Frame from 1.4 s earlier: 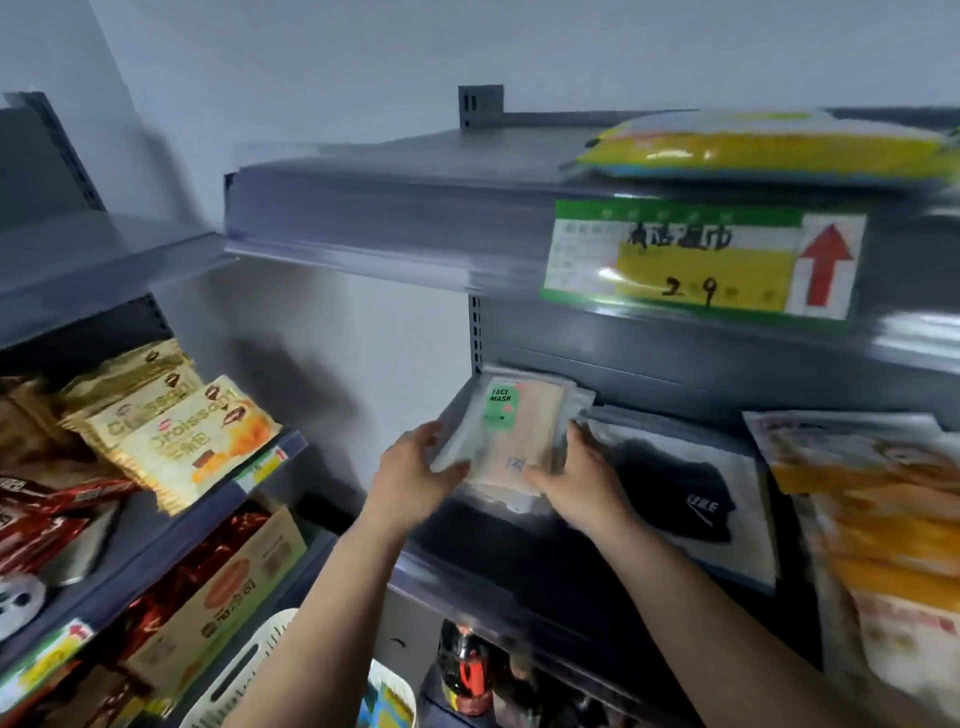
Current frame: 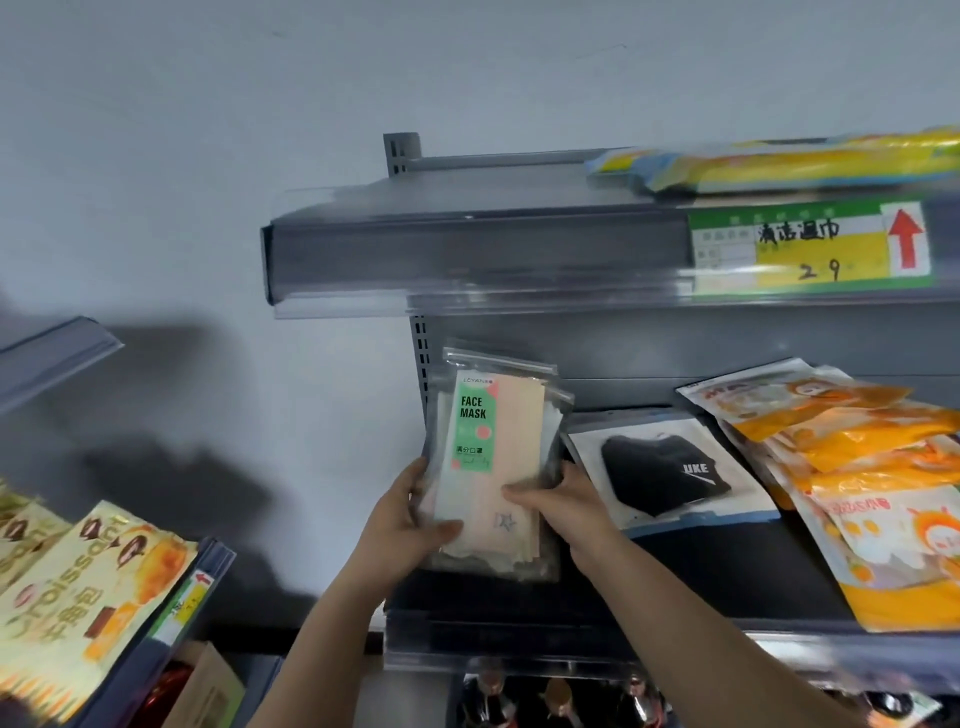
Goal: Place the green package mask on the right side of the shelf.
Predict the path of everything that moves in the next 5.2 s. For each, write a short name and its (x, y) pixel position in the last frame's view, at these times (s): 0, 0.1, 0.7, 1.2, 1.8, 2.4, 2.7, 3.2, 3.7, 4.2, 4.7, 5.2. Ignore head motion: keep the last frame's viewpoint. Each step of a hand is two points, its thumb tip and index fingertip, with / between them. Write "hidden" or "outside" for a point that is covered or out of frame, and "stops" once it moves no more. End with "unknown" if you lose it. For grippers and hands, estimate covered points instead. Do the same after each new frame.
green-label face mask packs: (492, 462) (491, 456) (484, 442) (496, 450) (506, 441) (509, 443) (562, 428) outside outside outside outside outside
left hand: (459, 529)/(441, 465) (450, 530)/(432, 456) (486, 498)/(413, 403) (486, 431)/(418, 353) (497, 501)/(445, 436) (511, 516)/(461, 453) (589, 503)/(530, 437) outside outside outside outside outside
right hand: (499, 496)/(524, 475) (494, 495)/(512, 457) (497, 490)/(538, 390) (499, 447)/(554, 334) (521, 526)/(552, 432) (544, 530)/(563, 446) (620, 508)/(634, 423) outside outside outside outside outside

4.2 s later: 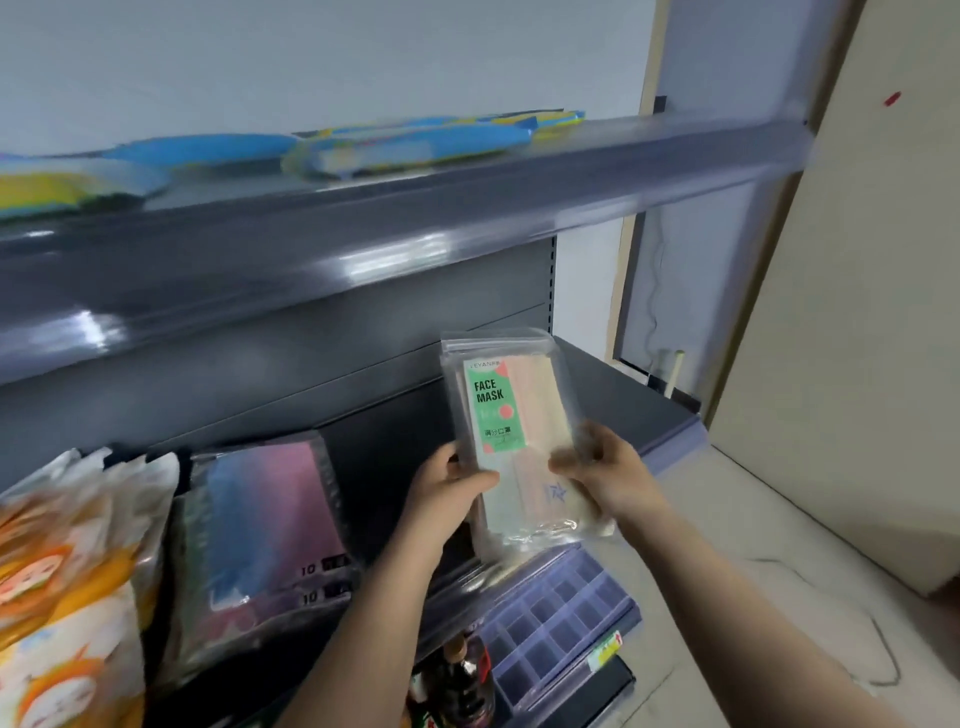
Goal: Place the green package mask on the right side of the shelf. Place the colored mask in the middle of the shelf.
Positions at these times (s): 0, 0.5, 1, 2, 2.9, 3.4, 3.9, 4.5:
green-label face mask packs: (521, 443) (535, 413) (548, 391) stops
pink and blue mask packs: (259, 543) (259, 543) (259, 543) (259, 543) (304, 508) (327, 480) (357, 419) (374, 435)
left hand: (494, 477)/(483, 444) (528, 423)/(521, 425) (523, 399)/(487, 395) (272, 563)/(185, 580) (267, 548)/(231, 531) (298, 530)/(255, 503) (356, 473)/(290, 417) (374, 428)/(260, 370)
right hand: (547, 466)/(566, 433) (560, 409)/(569, 399) (568, 366)/(576, 334) (349, 515)/(344, 479) (318, 506)/(313, 498) (347, 487)/(344, 465) (390, 454)/(392, 380) (396, 436)/(402, 337)

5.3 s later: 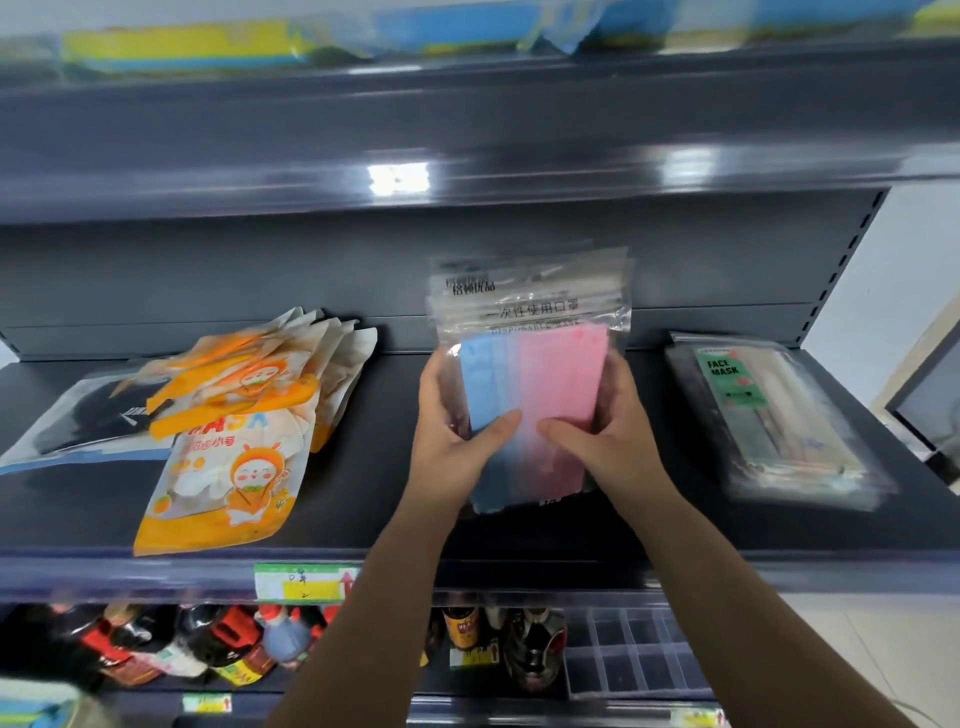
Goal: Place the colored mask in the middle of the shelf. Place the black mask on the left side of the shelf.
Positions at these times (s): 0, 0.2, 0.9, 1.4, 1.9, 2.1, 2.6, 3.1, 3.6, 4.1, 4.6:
pink and blue mask packs: (530, 387) (533, 389) (535, 421) (532, 422) (534, 382) stops
black mask packs: (90, 416) (90, 416) (90, 416) (90, 416) (90, 416) (90, 416) (90, 416) (90, 416) (74, 411) (55, 401) (20, 428)
left hand: (522, 423)/(464, 355) (531, 436)/(463, 356) (511, 418)/(502, 419) (501, 406)/(493, 403) (414, 407)/(393, 375) (264, 479)/(236, 439) outside outside (21, 457)/(16, 430) (20, 431)/(10, 405) outside
right hand: (543, 430)/(575, 345) (541, 452)/(572, 364) (552, 434)/(576, 415) (514, 534)/(540, 428) (468, 438)/(470, 381) (350, 471)/(345, 429) (14, 549)/(32, 474) outside/(18, 467) (73, 446)/(142, 410) (57, 429)/(94, 416) (34, 424)/(135, 424)

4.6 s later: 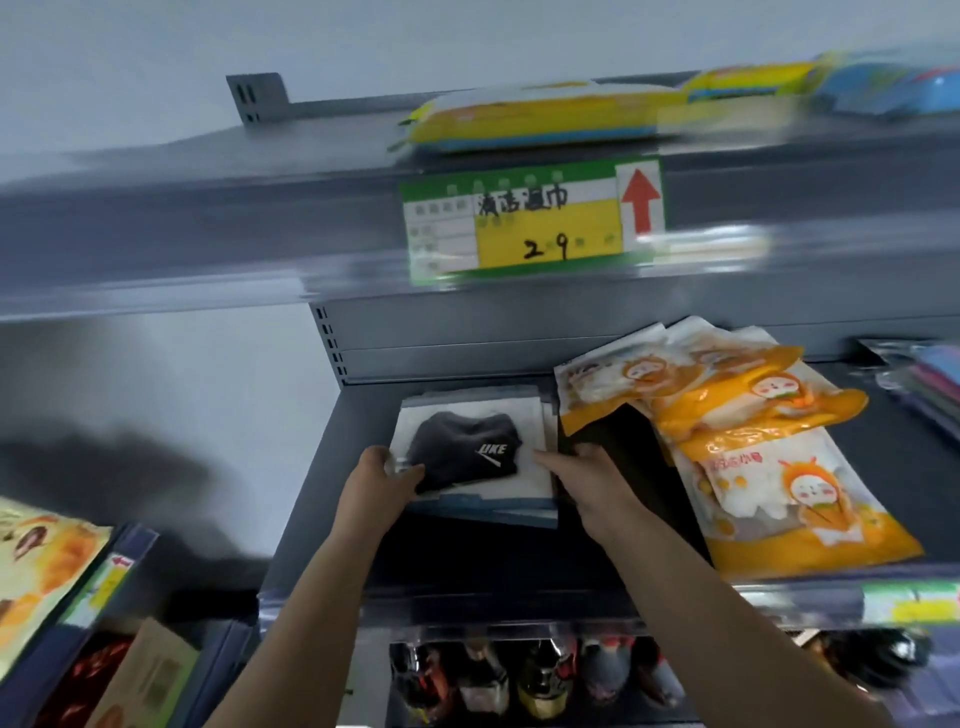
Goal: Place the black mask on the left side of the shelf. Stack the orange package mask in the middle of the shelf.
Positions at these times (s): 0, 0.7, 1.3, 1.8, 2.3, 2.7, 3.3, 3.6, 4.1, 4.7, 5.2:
black mask packs: (471, 452) (415, 428) (400, 439) (412, 435) (414, 433) (396, 462) (414, 436) stops
thick bunch of orange mask packs: (660, 381) (660, 381) (660, 381) (660, 381) (660, 381) (660, 381) (660, 381) (660, 381) (603, 417) (640, 404) (731, 353)
left hand: (420, 463)/(387, 448) (371, 484)/(350, 435) (359, 483)/(309, 413) (370, 465)/(327, 405) (375, 499)/(336, 430) (375, 472)/(352, 464) (378, 443)/(352, 429) (459, 413)/(447, 380) (587, 405)/(547, 394) (659, 410)/(607, 401) (715, 380)/(690, 361)
right hand: (519, 448)/(560, 445) (456, 468)/(489, 413) (433, 488)/(471, 415) (442, 468)/(480, 396) (442, 485)/(481, 413) (409, 495)/(436, 408) (413, 491)/(418, 423) (503, 442)/(515, 396) (609, 405)/(636, 375) (665, 386)/(693, 329) (819, 351)/(848, 320)

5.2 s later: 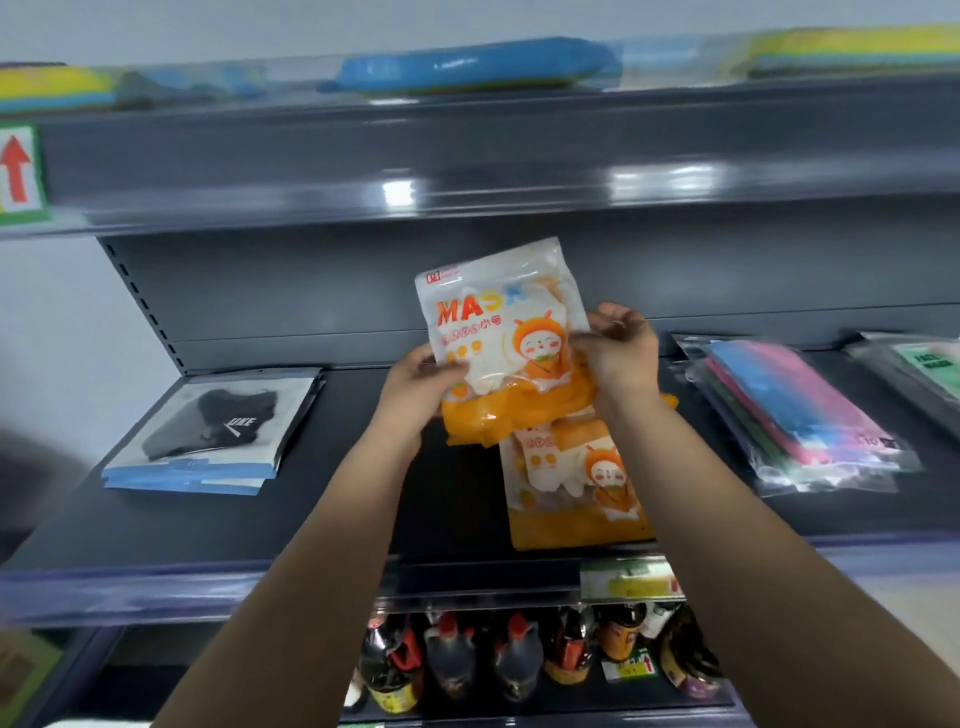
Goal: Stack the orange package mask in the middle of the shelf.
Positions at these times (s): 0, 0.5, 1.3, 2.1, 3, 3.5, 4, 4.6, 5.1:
thick bunch of orange mask packs: (507, 342) (569, 383) (582, 390) (506, 434) (492, 437) (484, 436) (485, 436) (432, 433) (384, 439)
left hand: (468, 366)/(458, 349) (534, 380)/(494, 375) (578, 407)/(535, 366) (486, 454)/(434, 354) (467, 479)/(415, 390) (468, 478)/(422, 385) (472, 491)/(427, 396) (425, 486)/(383, 420) (367, 459)/(342, 420)
right hand: (567, 338)/(588, 309) (599, 364)/(619, 354) (611, 393)/(624, 395) (528, 462)/(553, 374) (516, 493)/(541, 408) (507, 492)/(533, 403) (505, 494)/(535, 398) (452, 487)/(490, 390) (428, 439)/(441, 388)

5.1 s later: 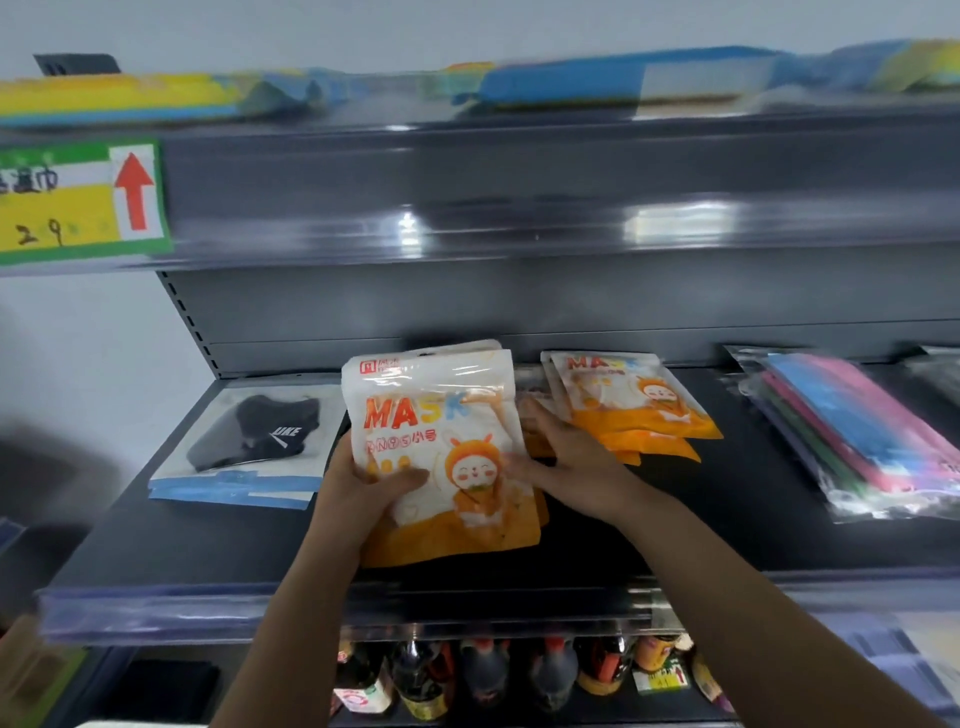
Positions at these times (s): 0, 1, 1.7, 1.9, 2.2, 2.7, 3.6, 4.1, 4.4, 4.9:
thick bunch of orange mask packs: (441, 455) (475, 423) (487, 415) (491, 413) (496, 394) (482, 406) (455, 404) stops
thin bunch of orange mask packs: (627, 405) (684, 395) (680, 403) (680, 403) (680, 403) (689, 401) (679, 416) (686, 383) (646, 431) (580, 406)
left hand: (426, 476)/(397, 434) (474, 392)/(455, 378) (424, 393)/(421, 392) (468, 433)/(443, 394) (489, 459)/(443, 385) (567, 420)/(554, 360) (661, 438)/(628, 395) (660, 438)/(616, 372) (630, 469)/(584, 399) (572, 477)/(523, 401)
right hand: (493, 458)/(500, 402) (606, 406)/(599, 364) (471, 460)/(474, 382) (493, 516)/(485, 409) (479, 489)/(486, 387) (617, 430)/(619, 367) (683, 416)/(725, 395) (699, 441)/(733, 373) (664, 484)/(701, 403) (607, 462)/(638, 385)

